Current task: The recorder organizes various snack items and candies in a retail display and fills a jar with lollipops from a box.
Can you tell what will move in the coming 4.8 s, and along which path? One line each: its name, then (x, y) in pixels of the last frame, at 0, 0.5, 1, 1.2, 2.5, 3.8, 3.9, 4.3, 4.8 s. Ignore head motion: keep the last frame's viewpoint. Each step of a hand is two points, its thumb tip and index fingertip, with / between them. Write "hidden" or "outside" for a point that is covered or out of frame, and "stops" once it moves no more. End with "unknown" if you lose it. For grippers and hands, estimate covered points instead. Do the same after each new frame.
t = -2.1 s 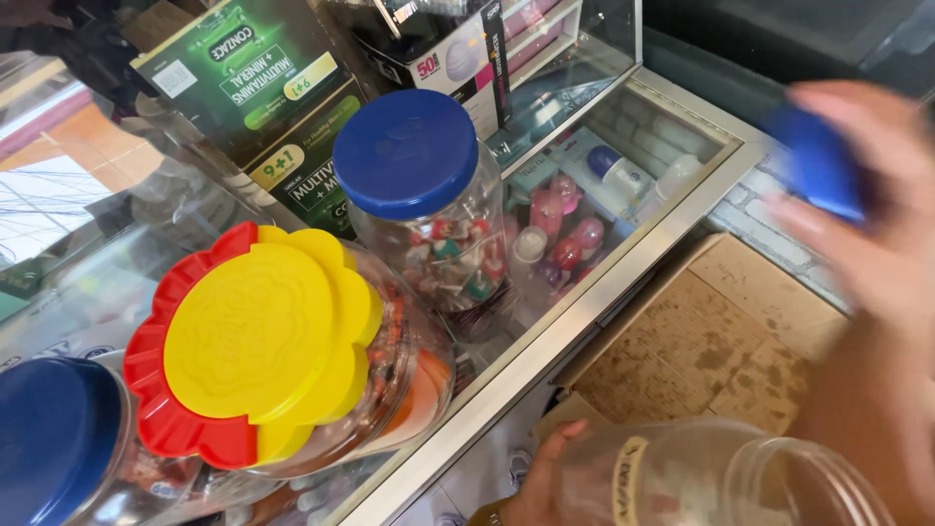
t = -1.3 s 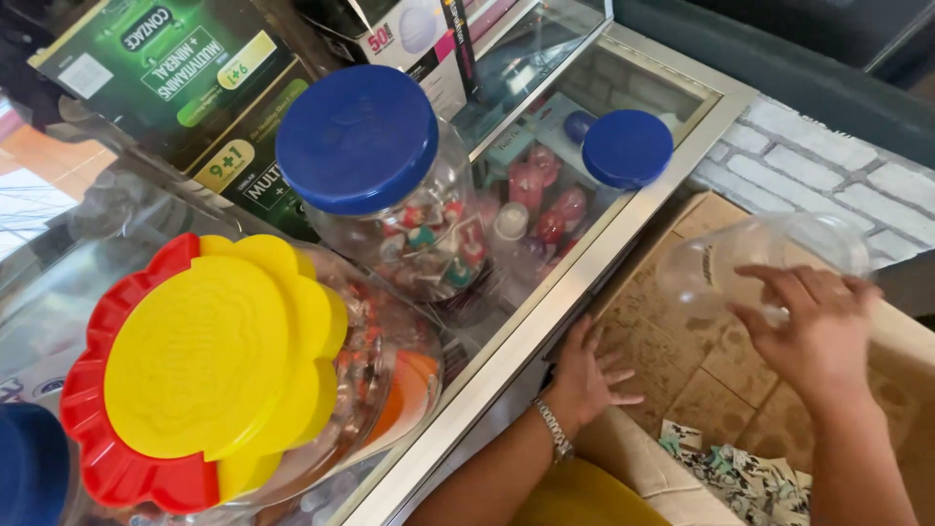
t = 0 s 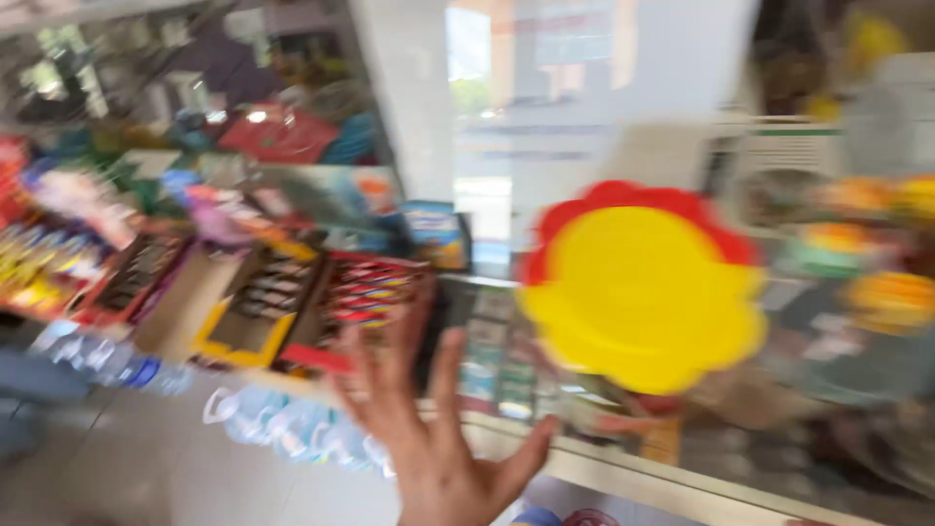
left hand: (553, 408)/(460, 330) (405, 316)/(370, 285) (211, 303)/(190, 270) (191, 289)/(186, 263) (323, 346)/(342, 294) (346, 307)/(348, 294) (342, 301)/(346, 289) unknown

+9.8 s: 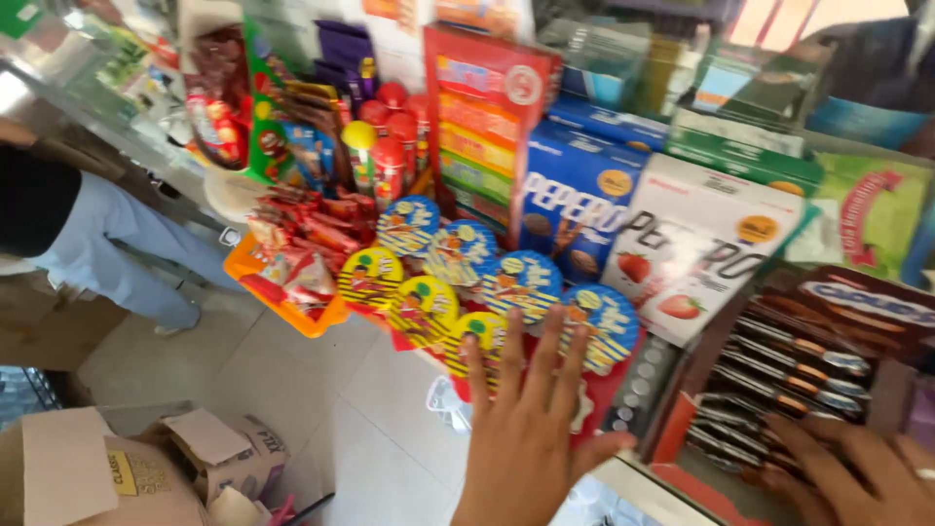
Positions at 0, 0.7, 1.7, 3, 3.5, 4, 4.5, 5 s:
left hand: (633, 435)/(575, 322) (403, 370)/(415, 329) (278, 301)/(263, 263) (354, 155)/(356, 94) (337, 178)/(316, 67) (251, 121)/(254, 89) (234, 129)/(213, 80) (218, 132)/(213, 141)
right hand: (747, 451)/(757, 404) (503, 396)/(496, 352) (342, 308)/(357, 264) (367, 182)/(369, 118) (373, 181)/(373, 93) (312, 147)/(301, 80) (225, 82)/(210, 54) (212, 72)/(203, 42)

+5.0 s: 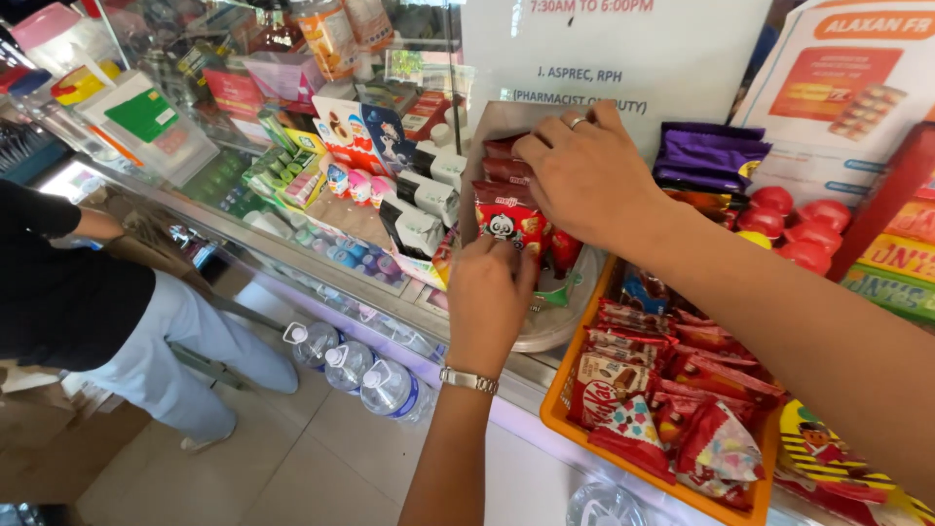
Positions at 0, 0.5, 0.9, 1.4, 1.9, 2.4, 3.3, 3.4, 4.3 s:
left hand: (528, 252)/(515, 263) (529, 301)/(517, 284) (525, 311)/(513, 296) (564, 329)/(548, 303) (608, 423)/(602, 387) (658, 417)/(634, 362) (717, 404)/(660, 317) (723, 404)/(666, 327) (860, 396)/(826, 263)
right hand: (538, 186)/(533, 154) (501, 257)/(473, 185) (502, 252)/(480, 190) (519, 268)/(520, 244) (652, 394)/(624, 344) (670, 404)/(653, 352) (693, 359)/(668, 313) (697, 324)/(675, 278) (799, 350)/(782, 247)

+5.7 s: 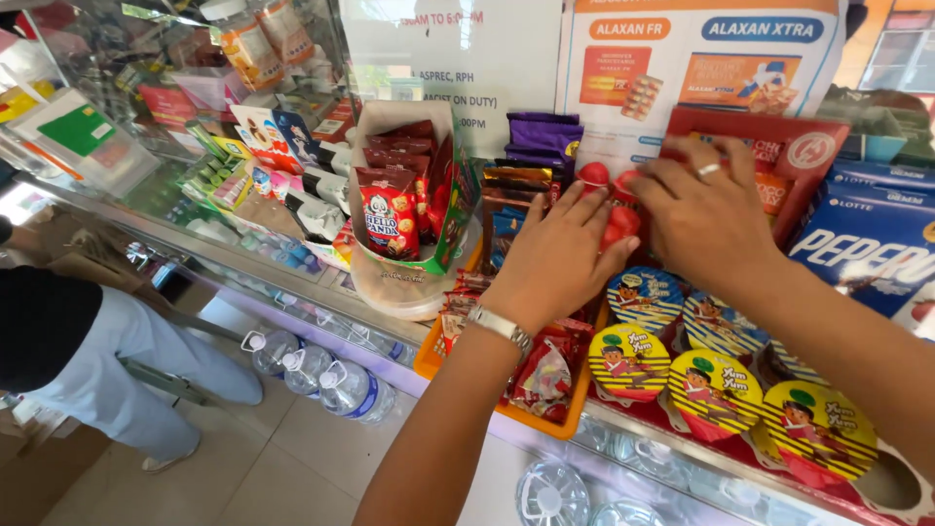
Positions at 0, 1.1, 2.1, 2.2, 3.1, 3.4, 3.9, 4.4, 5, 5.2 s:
left hand: (635, 244)/(608, 198) (633, 299)/(613, 215) (648, 496)/(654, 365) (646, 494)/(664, 365) (668, 519)/(654, 382) outside/(648, 387) outside/(643, 387) (717, 521)/(651, 385) outside/(770, 432) outside/(765, 437)
right hand: (655, 211)/(641, 194) (582, 217)/(596, 162) (658, 371)/(653, 308) (663, 368)/(653, 304) (691, 359)/(636, 299) (724, 431)/(721, 364) (698, 421)/(716, 403) (761, 448)/(768, 400) (811, 472)/(849, 442) (823, 476)/(843, 438)

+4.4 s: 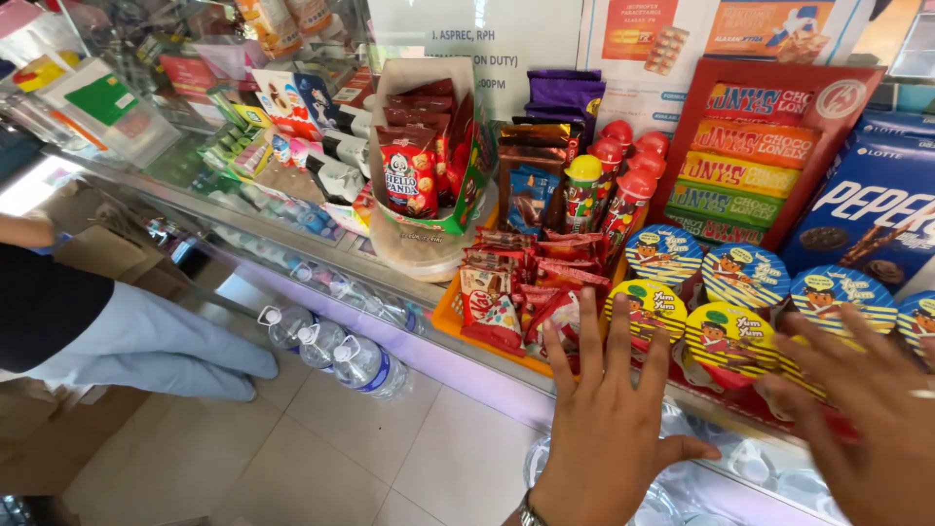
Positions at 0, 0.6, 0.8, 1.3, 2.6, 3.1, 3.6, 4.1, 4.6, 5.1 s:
left hand: (722, 455)/(661, 328) (814, 515)/(777, 375) (809, 513)/(772, 379) (806, 498)/(759, 370) (903, 496)/(849, 384) (831, 430)/(838, 386) (827, 428)/(840, 389) outside/(889, 361) (882, 340)/(850, 301) (891, 328)/(851, 312)
right hand: (768, 394)/(776, 348) (817, 413)/(856, 383) (828, 418)/(850, 381) (830, 407)/(847, 374) (927, 366)/outside (921, 359)/outside (927, 362)/outside outside (919, 364)/(932, 318) (927, 366)/(929, 318)

